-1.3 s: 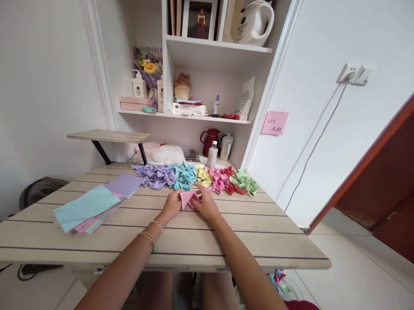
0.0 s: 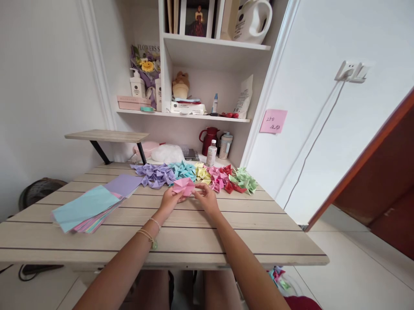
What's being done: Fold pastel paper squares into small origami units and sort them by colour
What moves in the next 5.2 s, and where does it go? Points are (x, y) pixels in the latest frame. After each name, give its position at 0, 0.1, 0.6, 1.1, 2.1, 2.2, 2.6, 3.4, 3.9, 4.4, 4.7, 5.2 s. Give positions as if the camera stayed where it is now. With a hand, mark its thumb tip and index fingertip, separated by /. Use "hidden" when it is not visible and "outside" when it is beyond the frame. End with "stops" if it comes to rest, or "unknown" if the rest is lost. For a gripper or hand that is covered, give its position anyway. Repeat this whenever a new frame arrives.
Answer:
pink origami paper: (184, 187) (183, 192) (187, 191) (190, 195) (185, 195) (185, 195) (186, 193) (193, 196) (188, 195) stops
left hand: (186, 192)/(183, 188) (187, 193)/(183, 189) (189, 195)/(184, 191) (190, 198)/(184, 189) (190, 200)/(186, 192) (189, 198)/(185, 191) (189, 195)/(185, 188) (191, 198)/(189, 195) (187, 192)/(184, 192) (190, 197)/(190, 191) (188, 192)/(189, 192) (192, 197)/(191, 192)
right hand: (193, 192)/(195, 186) (193, 193)/(192, 189) (194, 194)/(198, 187) (191, 198)/(198, 190) (192, 198)/(193, 195) (189, 199)/(189, 195) (191, 195)/(189, 192) (196, 192)/(192, 193) (190, 196)/(188, 194) (195, 194)/(196, 193) (190, 196)/(188, 192) (191, 195)/(189, 194)

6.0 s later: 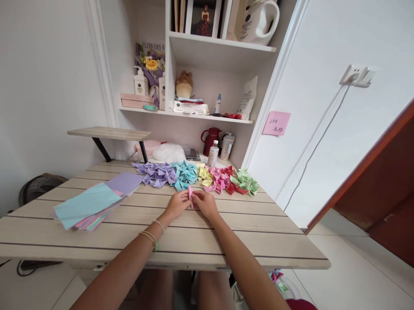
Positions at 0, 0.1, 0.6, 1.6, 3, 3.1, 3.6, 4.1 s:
right hand: (192, 196)/(191, 194) (191, 196)/(190, 194) (192, 196)/(191, 193) (194, 196)/(191, 193) (195, 198)/(194, 206) stops

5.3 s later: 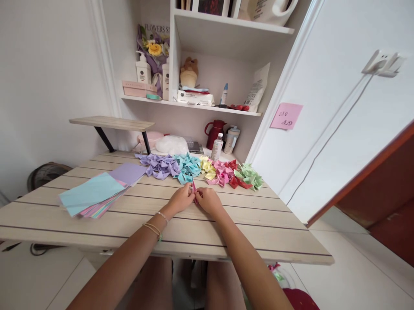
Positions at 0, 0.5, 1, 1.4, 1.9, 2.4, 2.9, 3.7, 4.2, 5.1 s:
left hand: (193, 194)/(195, 189) (193, 193)/(191, 185) (195, 194)/(194, 190) (193, 189)/(190, 186) (192, 183)/(193, 183) (192, 185)/(192, 185) (195, 188)/(194, 184) (195, 189)/(193, 186) (197, 191)/(195, 189) (196, 195)/(192, 196)
right hand: (197, 193)/(197, 200) (198, 191)/(196, 192) (199, 190)/(197, 193) (197, 189)/(194, 187) (199, 187)/(194, 183) (199, 185)/(197, 185) (197, 188)/(196, 182) (198, 188)/(197, 185) (199, 189)/(197, 188) (196, 191)/(197, 194)

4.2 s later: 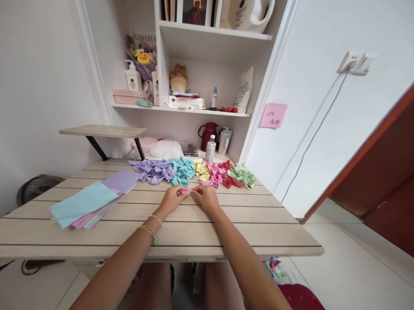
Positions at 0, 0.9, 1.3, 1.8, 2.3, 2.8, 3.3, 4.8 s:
left hand: (190, 194)/(189, 192) (190, 198)/(187, 200) (190, 199)/(187, 201) (190, 201)/(188, 201) (190, 202)/(188, 201) (190, 201)/(188, 202) (190, 201)/(188, 201) (190, 191)/(190, 191)

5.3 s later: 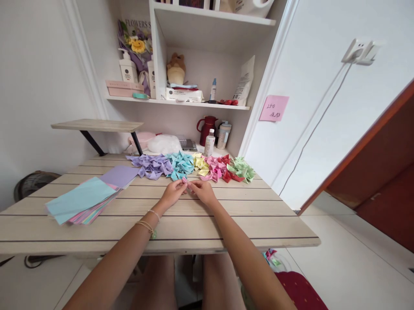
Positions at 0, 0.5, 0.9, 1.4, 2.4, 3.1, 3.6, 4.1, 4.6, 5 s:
pink origami paper: (186, 182) (187, 184) (187, 185) (188, 186) (187, 190) (188, 189) stops
left hand: (189, 185)/(189, 184) (188, 185)/(190, 187) (190, 187)/(191, 189) (190, 187)/(190, 190) (190, 189)/(189, 194) (189, 185)/(189, 192) (192, 188)/(193, 185) (190, 184)/(190, 183) (190, 186)/(188, 185) (190, 186)/(188, 186)
right hand: (189, 184)/(187, 186) (189, 186)/(186, 186) (191, 189)/(187, 189) (191, 188)/(187, 190) (190, 189)/(187, 191) (191, 187)/(189, 195) (191, 188)/(189, 185) stops

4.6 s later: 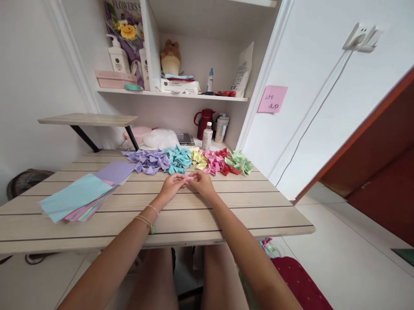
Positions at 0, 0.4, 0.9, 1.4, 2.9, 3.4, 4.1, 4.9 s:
left hand: (188, 180)/(186, 179) (188, 180)/(186, 180) (188, 181)/(187, 182) (189, 185)/(189, 188) (191, 185)/(188, 177) (188, 179)/(187, 176) (187, 179)/(186, 179) (183, 177)/(184, 181)
right hand: (188, 181)/(190, 178) (187, 183)/(189, 177) (187, 186)/(188, 188) (188, 188)/(188, 189) (192, 178)/(189, 177) (189, 177)/(189, 175) (191, 177)/(188, 176) (187, 181)/(187, 181)

